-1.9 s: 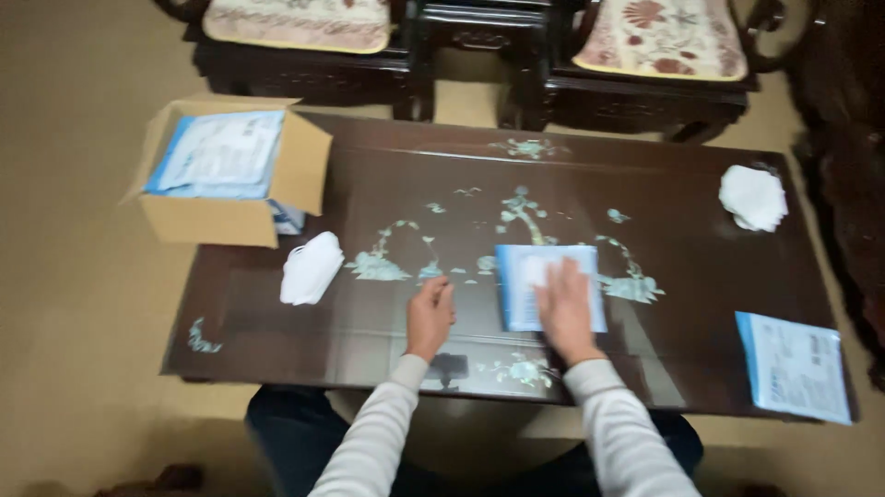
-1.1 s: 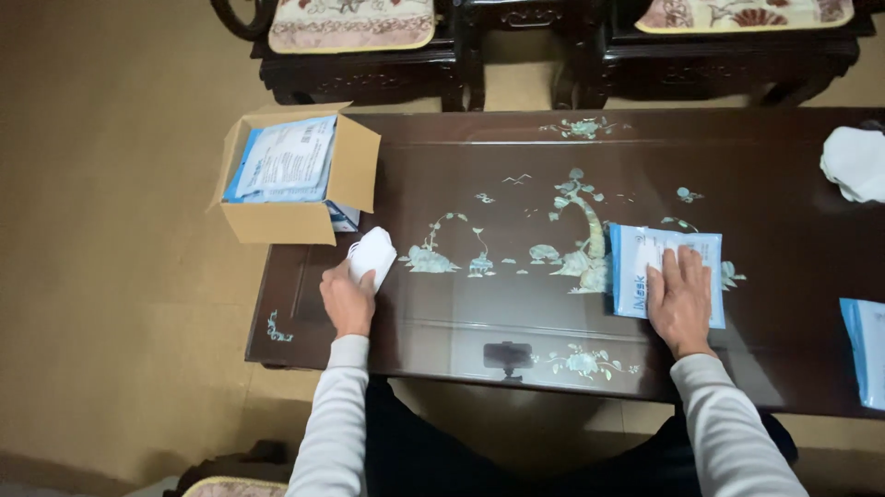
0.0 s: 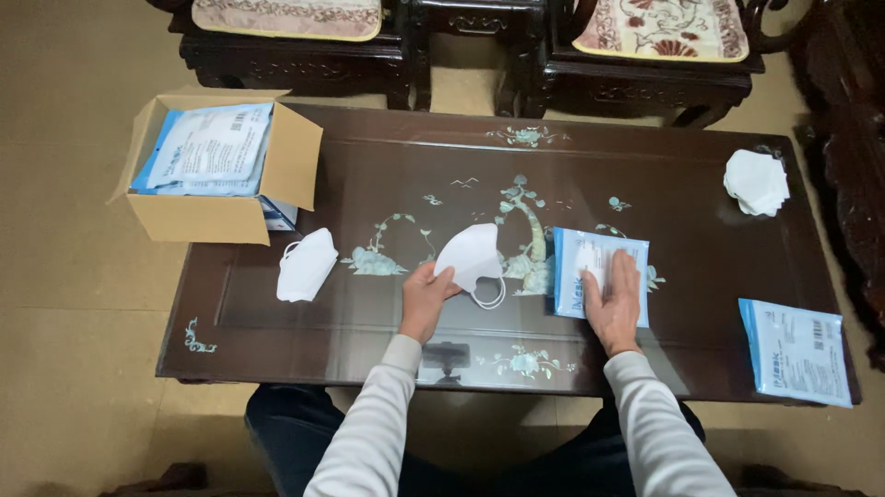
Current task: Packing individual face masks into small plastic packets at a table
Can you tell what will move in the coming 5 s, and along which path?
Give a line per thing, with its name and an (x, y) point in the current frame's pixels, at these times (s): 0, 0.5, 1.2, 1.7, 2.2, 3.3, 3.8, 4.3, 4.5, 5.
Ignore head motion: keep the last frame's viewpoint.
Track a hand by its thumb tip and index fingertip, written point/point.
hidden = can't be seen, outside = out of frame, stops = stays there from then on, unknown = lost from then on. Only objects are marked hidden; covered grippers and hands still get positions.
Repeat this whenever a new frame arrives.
blue and white plastic packet: (600, 277) (600, 277) (600, 277) (600, 277) (600, 278) (501, 285) stops
white folded face mask: (469, 257) (471, 254) (475, 286) (466, 279) (468, 281) (475, 290) hidden hidden hidden hidden
left hand: (450, 268)/(450, 263) (456, 260)/(456, 260) (465, 285)/(465, 273) (467, 271)/(467, 272) (467, 274)/(468, 272) (460, 267)/(459, 273) (509, 281)/(496, 275) (494, 281)/(487, 276) (494, 279)/(488, 275) (447, 270)/(442, 268)
right hand: (586, 276)/(617, 252) (482, 268)/(480, 269) (487, 276)/(486, 267) (547, 261)/(550, 256) (568, 275)/(573, 279) (510, 282)/(526, 256) (506, 291)/(515, 262) stops

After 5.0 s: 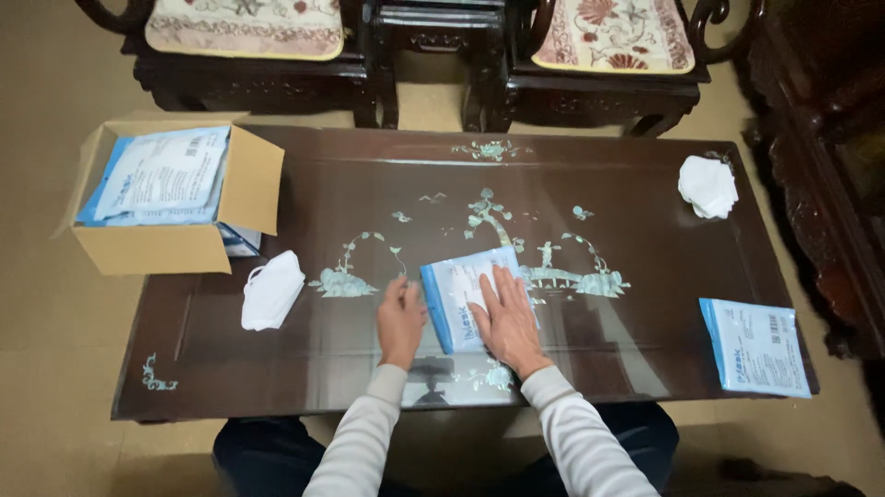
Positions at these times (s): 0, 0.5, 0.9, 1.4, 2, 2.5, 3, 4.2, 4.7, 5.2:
blue and white plastic packet: (477, 300) (561, 279) (560, 279) (560, 279) (560, 279) (560, 279) (560, 279) (560, 278) (535, 281) (476, 300)
white folded face mask: (272, 290) (272, 290) (272, 290) (270, 286) (276, 280) (438, 275) (443, 271) (439, 295) (452, 305) (445, 305)
left hand: (418, 285)/(413, 283) (418, 289)/(417, 283) (301, 276)/(296, 273) (269, 306)/(239, 295) (263, 287)/(254, 285) (417, 282)/(417, 277) (436, 283)/(436, 282) (436, 284)/(437, 283) (448, 291)/(449, 293) (445, 299)/(442, 299)
right hand: (472, 304)/(483, 275) (556, 282)/(565, 260) (554, 280)/(566, 262) (553, 368)/(472, 424) (569, 442)/outside (456, 282)/(458, 284) (450, 284)/(450, 288) (532, 270)/(543, 261) (508, 291)/(512, 294) (455, 313)/(459, 319)

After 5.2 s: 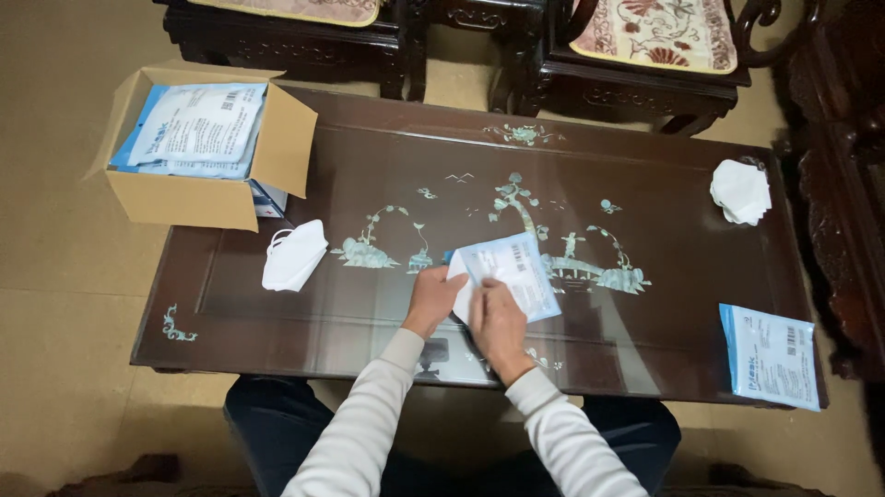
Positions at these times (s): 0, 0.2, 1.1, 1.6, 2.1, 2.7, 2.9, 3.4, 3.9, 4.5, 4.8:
blue and white plastic packet: (503, 280) (496, 282) (495, 283) (497, 282) (497, 282) (498, 283) (510, 280) (598, 273) stops
white folded face mask: (295, 257) (295, 257) (295, 257) (295, 257) (295, 257) (295, 257) (295, 257) (295, 257) (297, 251) (300, 233) (439, 252)
left hand: (465, 278)/(462, 278) (446, 264)/(451, 272) (486, 280)/(470, 285) (483, 280)/(477, 283) (485, 277)/(478, 274) (445, 266)/(437, 261) (417, 264)/(410, 258) (417, 266)/(417, 260) (288, 270)/(266, 250) (293, 250)/(285, 244) (420, 260)/(419, 258)
right hand: (478, 292)/(481, 298) (484, 279)/(491, 265) (494, 287)/(508, 257) (493, 285)/(507, 257) (492, 286)/(505, 257) (480, 288)/(497, 258) (488, 285)/(506, 255) (583, 274)/(594, 253) stops

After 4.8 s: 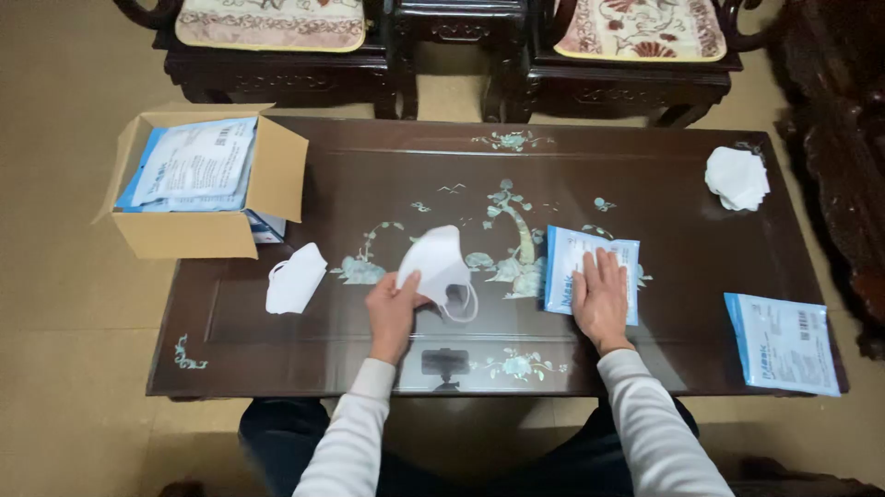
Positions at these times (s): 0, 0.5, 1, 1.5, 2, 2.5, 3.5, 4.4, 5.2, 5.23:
blue and white plastic packet: (592, 275) (592, 275) (592, 275) (592, 275) (592, 275) (592, 275) (589, 276) (485, 290) stops
white folded face mask: (434, 265) (451, 263) (459, 274) (463, 264) (464, 263) (466, 290) (462, 289) (453, 289) hidden hidden
left hand: (415, 274)/(415, 273) (433, 276)/(437, 273) (437, 280)/(442, 279) (456, 279)/(454, 281) (457, 282)/(458, 280) (434, 267)/(448, 263) (456, 277)/(454, 276) (448, 282)/(451, 281) (482, 281)/(469, 279) (482, 281)/(469, 279)
right hand: (575, 275)/(586, 255) (572, 275)/(592, 254) (516, 265)/(510, 253) (470, 281)/(468, 284) (473, 280)/(470, 284) (477, 280)/(481, 272) (548, 275)/(564, 272) (463, 306)/(465, 307) (478, 291)/(489, 260) (478, 290)/(489, 260)

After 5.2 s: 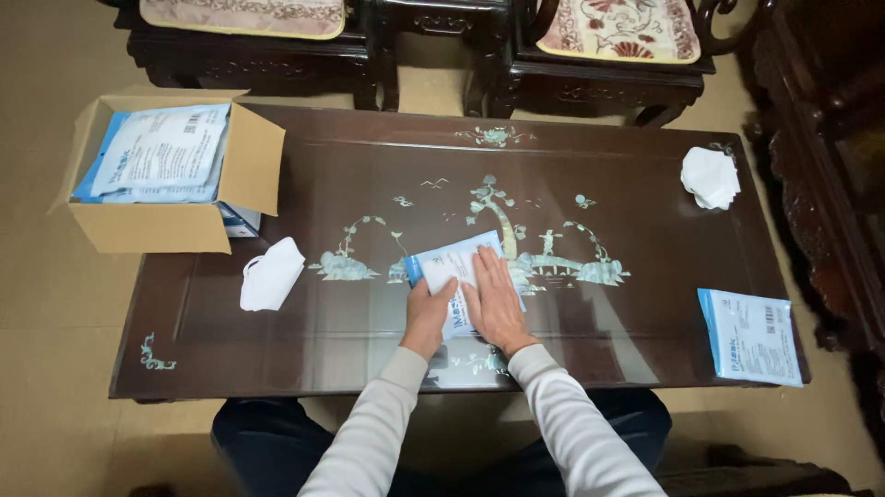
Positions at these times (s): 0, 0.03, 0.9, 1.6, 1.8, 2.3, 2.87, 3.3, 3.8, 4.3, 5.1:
blue and white plastic packet: (465, 284) (465, 284) (465, 284) (466, 284) (466, 285) (546, 267) stops
white folded face mask: (272, 275) (272, 275) (272, 275) (272, 275) (272, 275) (272, 275) (274, 265) (275, 268) (413, 260) (428, 256) (429, 254)
left hand: (468, 276)/(454, 274) (467, 277)/(453, 274) (469, 269)/(455, 272) (453, 278)/(448, 280) (412, 273)/(404, 271) (398, 275)/(393, 272) (282, 282)/(248, 286) (285, 290)/(250, 271) (401, 270)/(394, 272) (412, 267)/(414, 266) (421, 272)/(423, 270)
right hand: (463, 286)/(474, 255) (463, 286)/(474, 255) (461, 286)/(472, 255) (457, 287)/(466, 255) (455, 287)/(466, 257) (537, 265)/(549, 244) (539, 266)/(548, 245) (543, 268)/(553, 246) (538, 266)/(551, 245) (536, 268)/(556, 246) (440, 270)/(439, 271)

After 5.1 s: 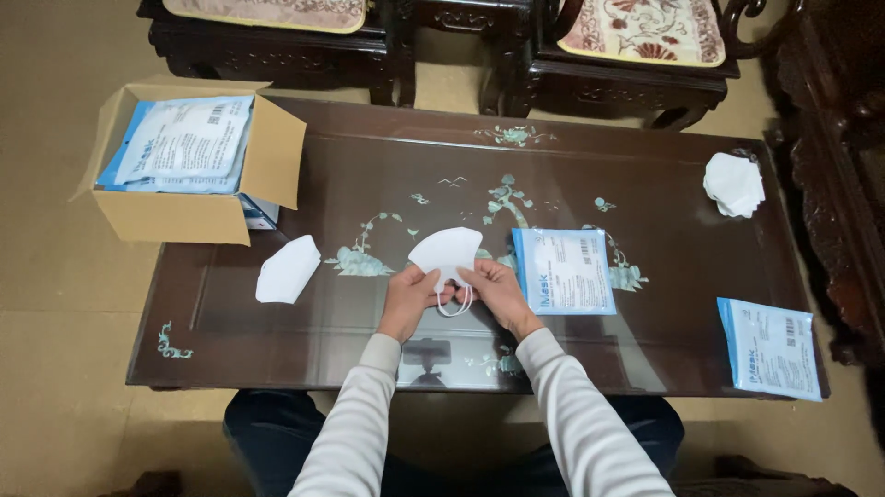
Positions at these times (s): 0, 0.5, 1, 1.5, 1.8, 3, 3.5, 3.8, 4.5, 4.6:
blue and white plastic packet: (564, 272) (564, 272) (564, 272) (564, 271) (566, 271) (489, 284) stops
white folded face mask: (447, 254) (454, 287) (447, 274) (449, 276) (447, 277) (462, 281) hidden hidden hidden hidden
left hand: (438, 272)/(440, 269) (443, 291)/(440, 272) (445, 265)/(442, 262) (444, 268)/(442, 263) (441, 269)/(443, 265) (459, 262)/(470, 274) (496, 278)/(481, 274) (484, 280)/(473, 278) (472, 282)/(467, 292) (471, 283)/(465, 293)
right hand: (457, 270)/(456, 271) (486, 259)/(466, 261) (464, 268)/(470, 258) (516, 279)/(537, 262) (535, 272)/(541, 274) (464, 297)/(475, 294) (491, 285)/(507, 252) (489, 288)/(500, 255) (482, 291)/(489, 260) (481, 292)/(487, 260)

